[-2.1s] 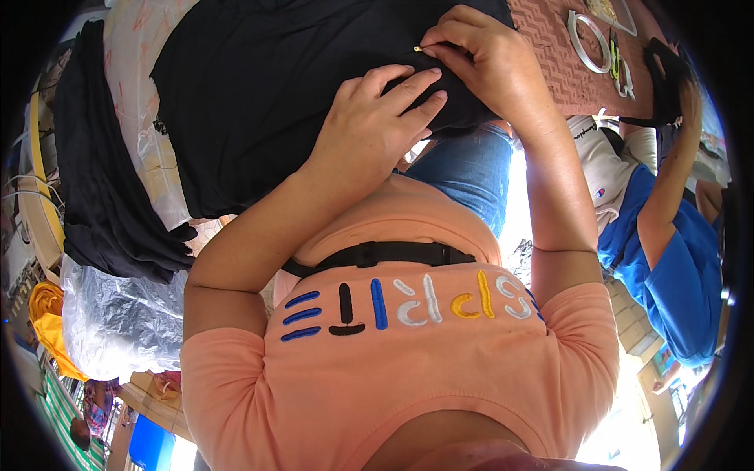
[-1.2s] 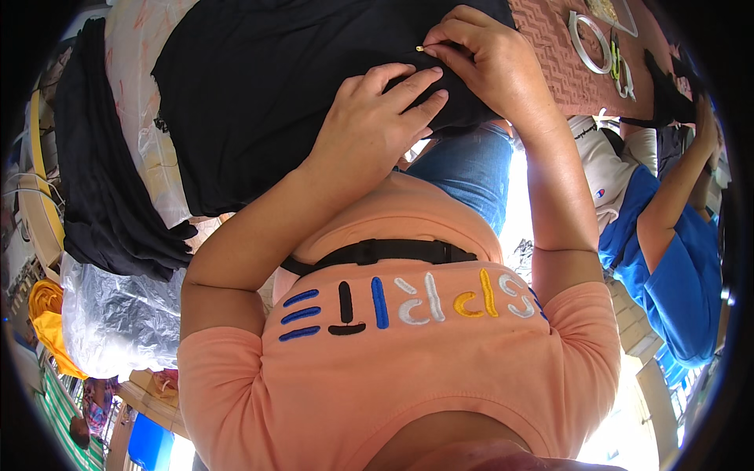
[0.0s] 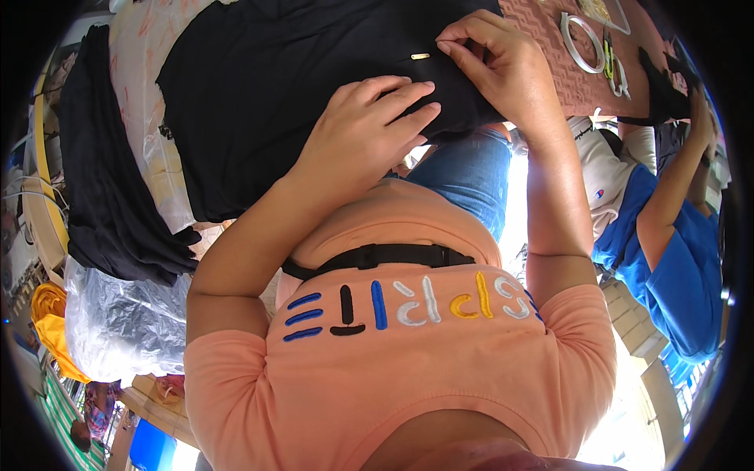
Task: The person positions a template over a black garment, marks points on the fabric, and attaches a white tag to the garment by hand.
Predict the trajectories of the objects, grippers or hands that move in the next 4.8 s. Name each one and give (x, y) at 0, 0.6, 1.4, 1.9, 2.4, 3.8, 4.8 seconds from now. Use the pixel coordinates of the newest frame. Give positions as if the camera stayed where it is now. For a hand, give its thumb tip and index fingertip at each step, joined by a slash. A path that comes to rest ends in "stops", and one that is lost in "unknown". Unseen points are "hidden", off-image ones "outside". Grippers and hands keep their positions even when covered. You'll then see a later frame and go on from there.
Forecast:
white tape strip: hidden hidden (571, 119) (469, 110) (426, 75) (421, 60) hidden
left hand: (415, 139)/(433, 110) (404, 130)/(419, 102) (493, 162)/(503, 134) (458, 104)/(460, 80) (415, 63)/(417, 46) (413, 43)/(411, 39) (384, 73)/(419, 52)
right hand: (444, 48)/(445, 38) (482, 75)/(493, 60) (589, 146)/(600, 134) (503, 165)/(493, 135) (440, 104)/(434, 86) (429, 79)/(430, 68) (437, 74)/(435, 65)

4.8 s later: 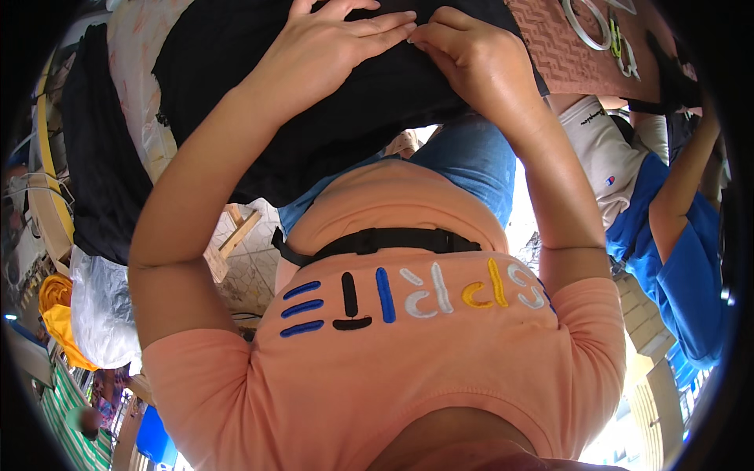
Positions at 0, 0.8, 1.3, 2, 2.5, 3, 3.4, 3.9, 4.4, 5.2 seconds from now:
left hand: (371, 48)/(408, 26) (337, 24)/(405, 13) (572, 322)/(601, 302) (579, 431)/(590, 432) (425, 94)/(450, 79) (381, 64)/(418, 42) (376, 75)/(416, 48) (399, 82)/(413, 54) (393, 60)/(410, 40) (519, 35)/(516, 4)
right hand: (427, 46)/(424, 37) (563, 411)/(545, 411) (713, 158)/(674, 140) outside (467, 49)/(465, 35) (440, 49)/(440, 36) (445, 48)/(445, 38) (620, 4)/(621, 3) unknown

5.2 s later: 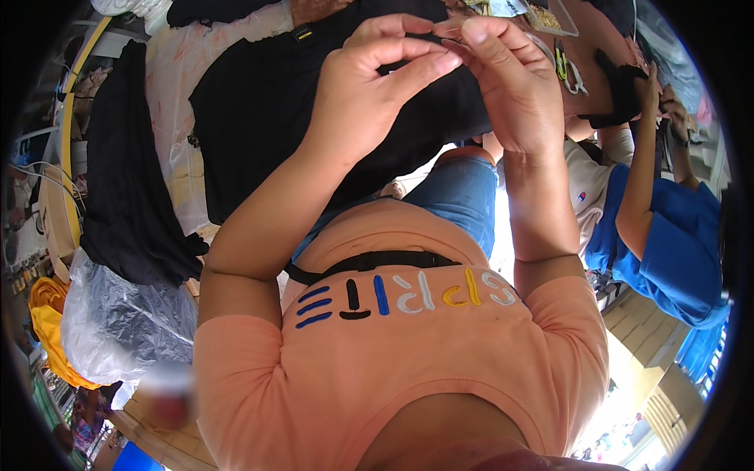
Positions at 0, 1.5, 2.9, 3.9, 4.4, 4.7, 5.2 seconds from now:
sewing needle with black thread: (450, 39) hidden hidden hidden hidden (411, 99) (407, 67)
left hand: (452, 68)/(451, 49) (355, 31)/(342, 19) (377, 111)/(393, 85) (371, 109)/(391, 85) (372, 107)/(394, 86) (371, 106)/(397, 93) (374, 112)/(395, 88)
right hand: (486, 34)/(464, 20) (562, 19)/(562, 8) (410, 100)/(407, 90) (407, 99)/(401, 88) (404, 96)/(402, 87) (427, 102)/(418, 91) (422, 75)/(415, 67)

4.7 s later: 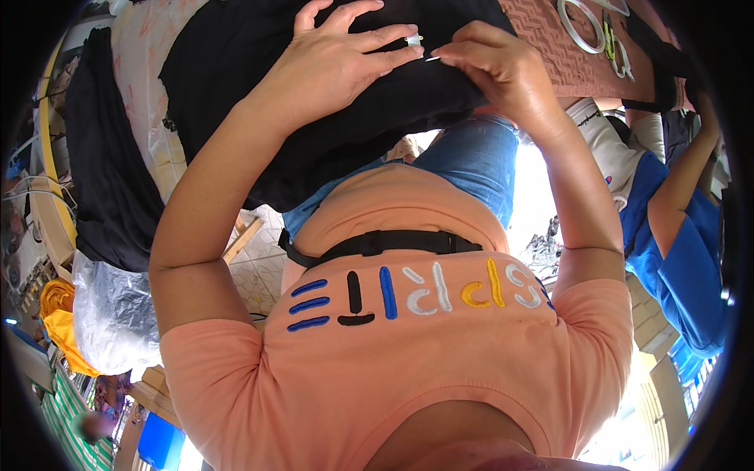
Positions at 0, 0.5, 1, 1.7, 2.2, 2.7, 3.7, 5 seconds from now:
small gold metal tag: (415, 39) (415, 39) (415, 39) (415, 39) (415, 39) (411, 32) (399, 35) hidden
white tape strip: (413, 41) (413, 41) (413, 41) (413, 41) (413, 41) (409, 34) (398, 40) (393, 35)
black sleeveless top: (328, 92) (328, 92) (328, 92) (328, 92) (339, 65) (343, 79) (337, 88) (329, 90)
sewing needle with black thread: (432, 59) (430, 21) (437, 25) outside hidden hidden hidden hidden
left hand: (381, 66)/(414, 50) (385, 74)/(412, 44) (387, 85)/(416, 55) outside outside (417, 39)/(376, 31) (398, 38)/(376, 27) (397, 28)/(383, 35)
right hand: (453, 64)/(442, 50) (449, 32)/(440, 21) (453, 31)/(447, 23) outside outside outside (425, 20)/(415, 20) (411, 20)/(410, 13)

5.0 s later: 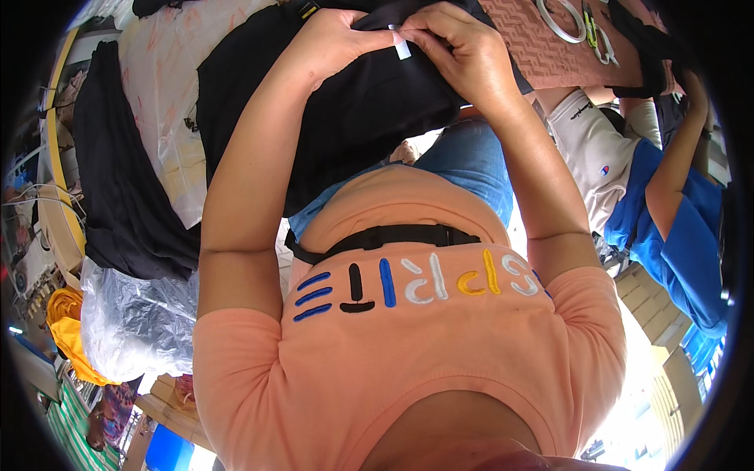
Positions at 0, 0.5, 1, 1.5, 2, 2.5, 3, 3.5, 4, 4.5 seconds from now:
black sleeveless top: (344, 92) (345, 95) (343, 98) (349, 101) (368, 112) stops
sewing needle with black thread: hidden hidden hidden hidden hidden hidden (468, 44) (451, 45) (438, 55) (430, 47)
left hand: (402, 35)/(389, 42) (397, 36)/(383, 46) (397, 35)/(385, 43) (401, 42)/(385, 32) (455, 40)/(451, 20) (392, 45)/(422, 49) (408, 43)/(420, 18) (427, 54)/(428, 41) (421, 54)/(423, 39) (419, 56)/(416, 25)
right hand: (416, 28)/(414, 21) outside unknown

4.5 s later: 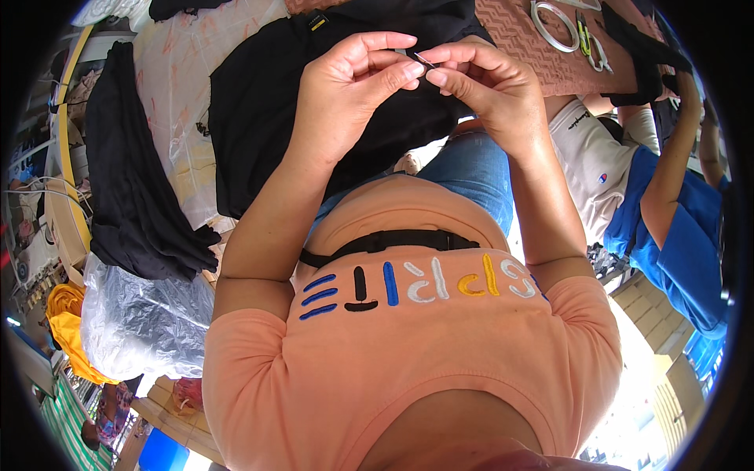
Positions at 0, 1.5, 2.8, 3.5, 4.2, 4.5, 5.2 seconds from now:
sewing needle with black thread: (423, 60) (427, 53) (411, 18) (447, 29) (555, 8) (601, 10) hidden
left hand: (412, 69)/(410, 40) (412, 45)/(416, 36) (403, 38)/(419, 38) (415, 41)/(432, 42) (281, 24)/(311, 18) (387, 145)/(391, 144) (374, 24)/(360, 24)
right hand: (431, 80)/(422, 59) (424, 66)/(428, 57) (428, 46)/(435, 23) outside/(455, 2) (588, 9)/outside (629, 43)/(619, 15) (631, 44)/(620, 19)

